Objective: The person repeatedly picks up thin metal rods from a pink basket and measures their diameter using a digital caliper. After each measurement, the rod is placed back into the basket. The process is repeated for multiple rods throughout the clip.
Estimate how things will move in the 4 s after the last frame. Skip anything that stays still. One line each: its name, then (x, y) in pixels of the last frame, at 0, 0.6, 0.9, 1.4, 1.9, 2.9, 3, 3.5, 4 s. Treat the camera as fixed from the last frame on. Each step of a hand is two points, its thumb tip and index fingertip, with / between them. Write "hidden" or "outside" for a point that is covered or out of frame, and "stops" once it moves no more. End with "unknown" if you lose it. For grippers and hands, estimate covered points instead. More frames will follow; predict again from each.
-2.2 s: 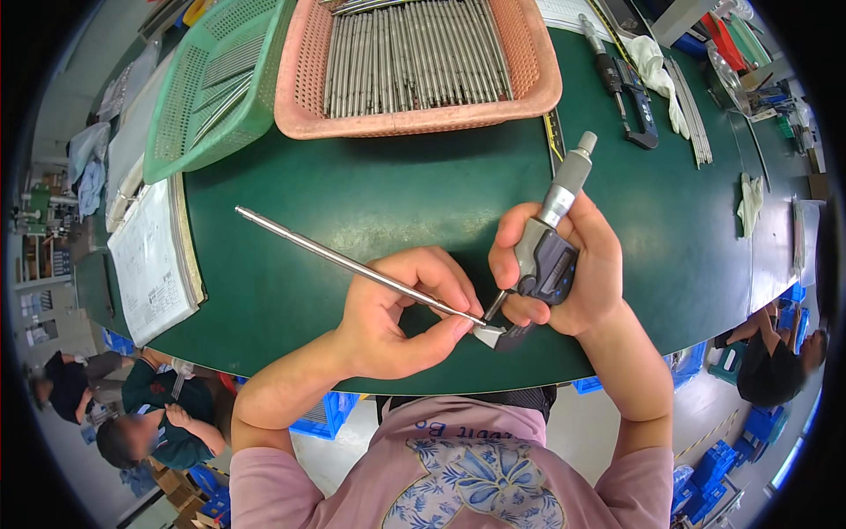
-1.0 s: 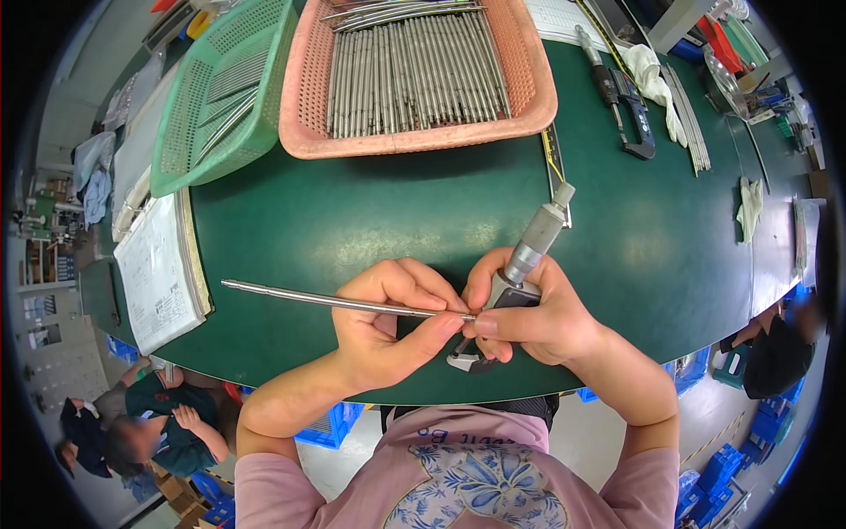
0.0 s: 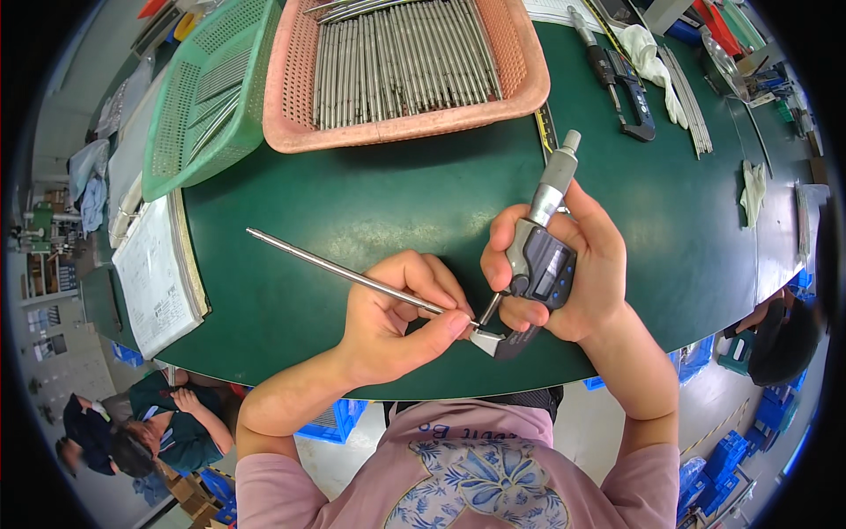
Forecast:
right hand: (577, 175)/(503, 239) (589, 173)/(505, 246) (592, 170)/(509, 246) (593, 171)/(503, 246) (591, 174)/(498, 243) (603, 172)/(500, 251) (603, 173)/(499, 250) (589, 175)/(496, 242) (595, 175)/(502, 254)

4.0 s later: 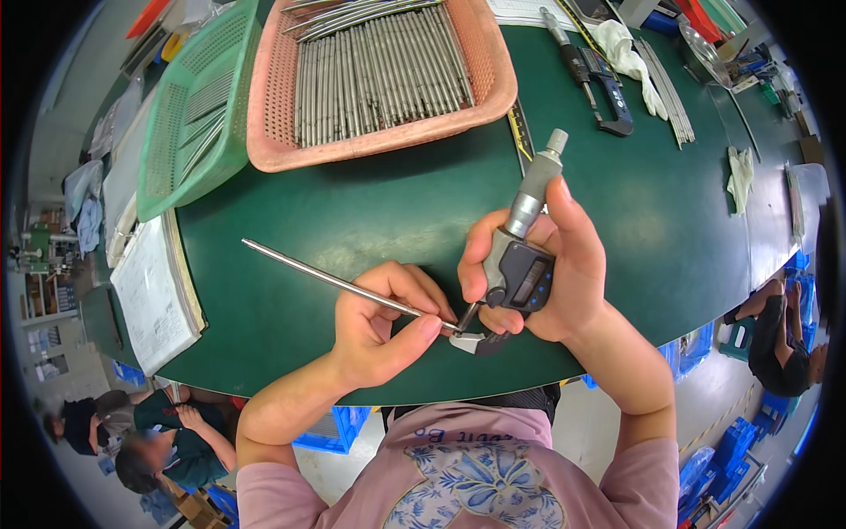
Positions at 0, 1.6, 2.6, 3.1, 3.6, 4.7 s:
grey digital micrometer: (517, 261) (448, 279) (471, 258) (462, 263) (523, 226) (518, 240)
thin steel rod: (350, 287) (646, 101) hidden hidden hidden hidden
thin steel rod: hidden hidden hidden hidden (327, 204) (357, 233)
left hand: (438, 322)/(428, 310) (661, 114)/(639, 121) (335, 30)/(343, 20) (333, 7)/(334, 5) (343, 211)/(362, 193) (367, 241)/(384, 229)
right hand: (566, 174)/(476, 258) (471, 189)/(408, 260) (493, 192)/(425, 247) (486, 196)/(413, 253) (581, 156)/(484, 200) (568, 166)/(473, 217)

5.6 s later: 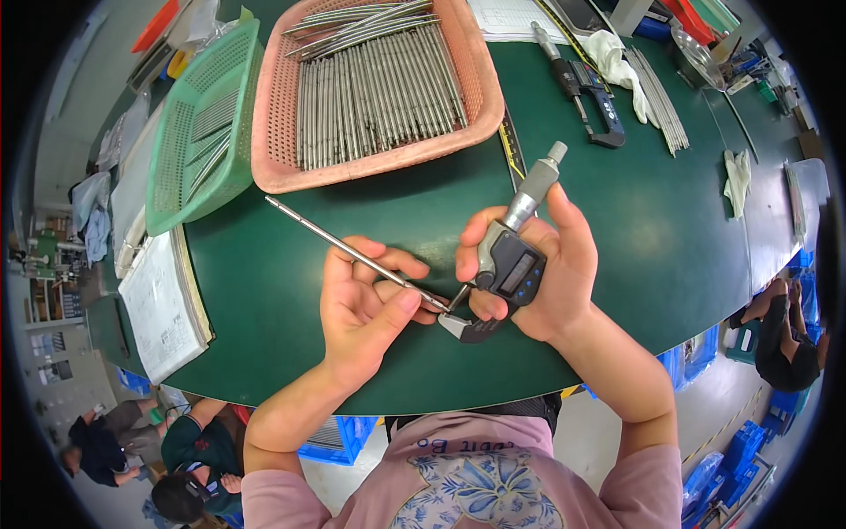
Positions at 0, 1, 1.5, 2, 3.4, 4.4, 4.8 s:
thin steel rod: (357, 255) (354, 260) (355, 260) hidden (354, 267) (358, 265) (354, 273)
right hand: (567, 179)/(467, 236) (564, 179)/(472, 240) (553, 178)/(464, 240) stops

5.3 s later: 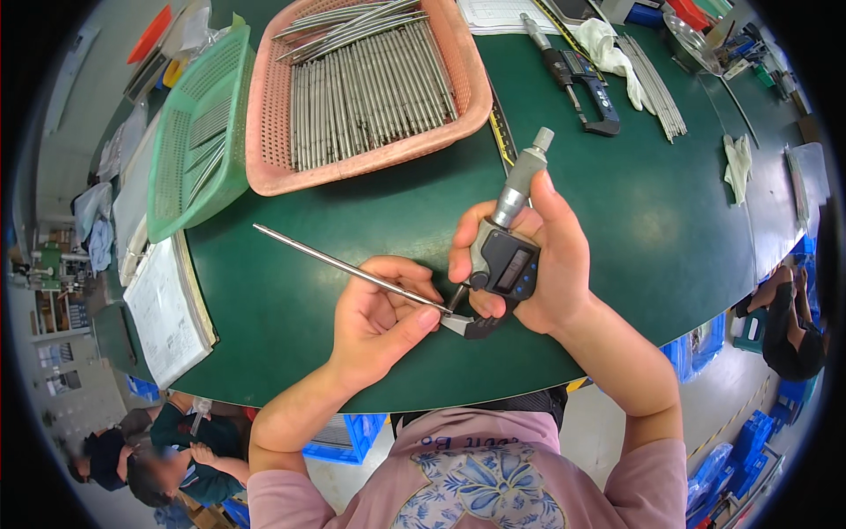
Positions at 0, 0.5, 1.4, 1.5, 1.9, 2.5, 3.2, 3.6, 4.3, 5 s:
left hand: (430, 312)/(417, 268) (429, 308)/(418, 281) (430, 307)/(419, 282) (429, 309)/(419, 281) (429, 319)/(421, 286) (430, 319)/(423, 287) unknown

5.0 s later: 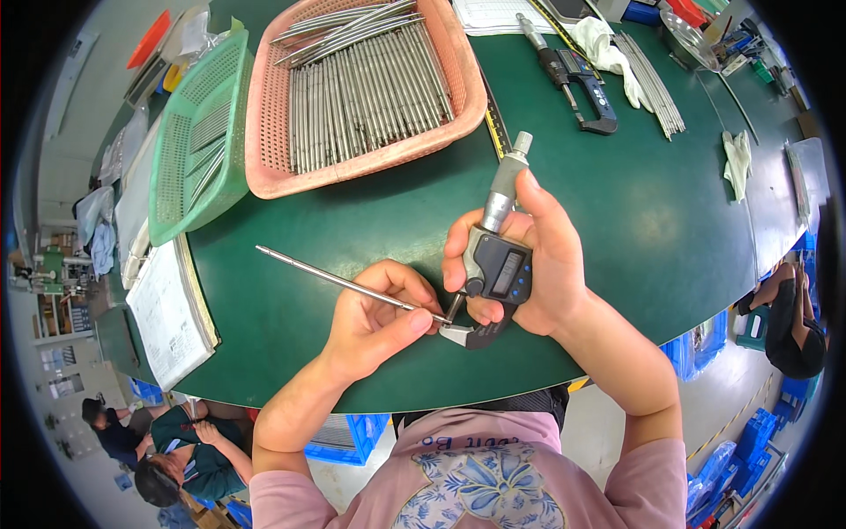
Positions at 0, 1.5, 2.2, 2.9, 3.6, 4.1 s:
grey digital micrometer: (497, 257) (494, 257) (499, 258) (504, 253) (522, 234) (471, 263)
thin steel rod: (352, 286) (352, 287) (354, 291) (373, 243) (488, 235) (420, 158)
left hand: (427, 317)/(422, 296) (428, 315)/(419, 296) (426, 324)/(423, 298) (412, 334)/(427, 310) (442, 288)/(453, 295) (449, 192)/(443, 206)
right hand: (533, 167)/(457, 249) (531, 171)/(450, 247) (535, 167)/(458, 256) (517, 204)/(468, 230) (516, 200)/(518, 196) (457, 243)/(429, 237)

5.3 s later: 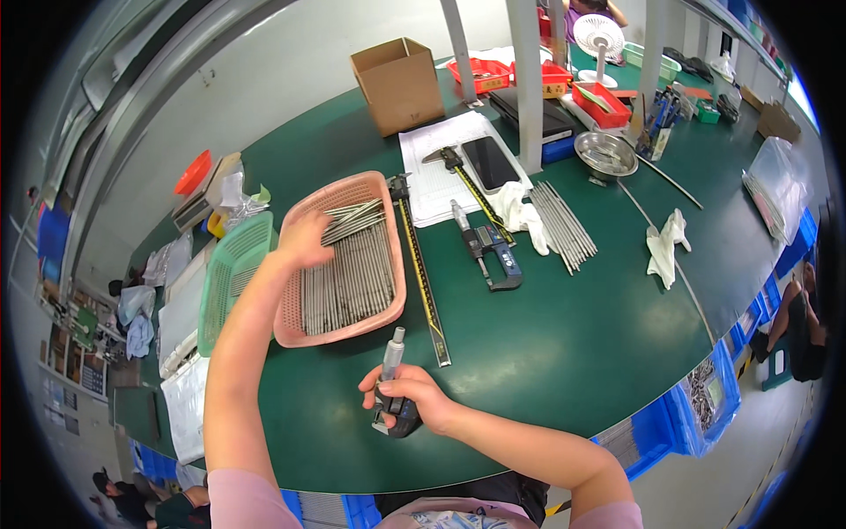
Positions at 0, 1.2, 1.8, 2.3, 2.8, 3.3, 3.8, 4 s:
grey digital micrometer: (394, 394) (396, 390) (396, 390) (392, 393) (383, 389) (342, 407) (367, 409) (398, 384)
bunch of steel rods: (348, 221) (346, 222) (336, 217) (345, 308) stops
thin steel rod: hidden hidden hidden hidden hidden hidden (275, 263) (256, 316)
left hand: (330, 243)/(329, 215) (339, 242)/(341, 220) (328, 239)/(330, 223) (336, 316)/(344, 293) (318, 283)/(325, 280) (319, 290)/(322, 286) (281, 267)/(278, 261) (261, 319)/(266, 312)
right hand: (385, 387)/(366, 388) (387, 382)/(370, 385) (386, 382)/(369, 384) (387, 383)/(368, 383) (365, 373)/(359, 376) (358, 431)/(360, 407) (365, 428)/(369, 406) (382, 402)/(378, 397)

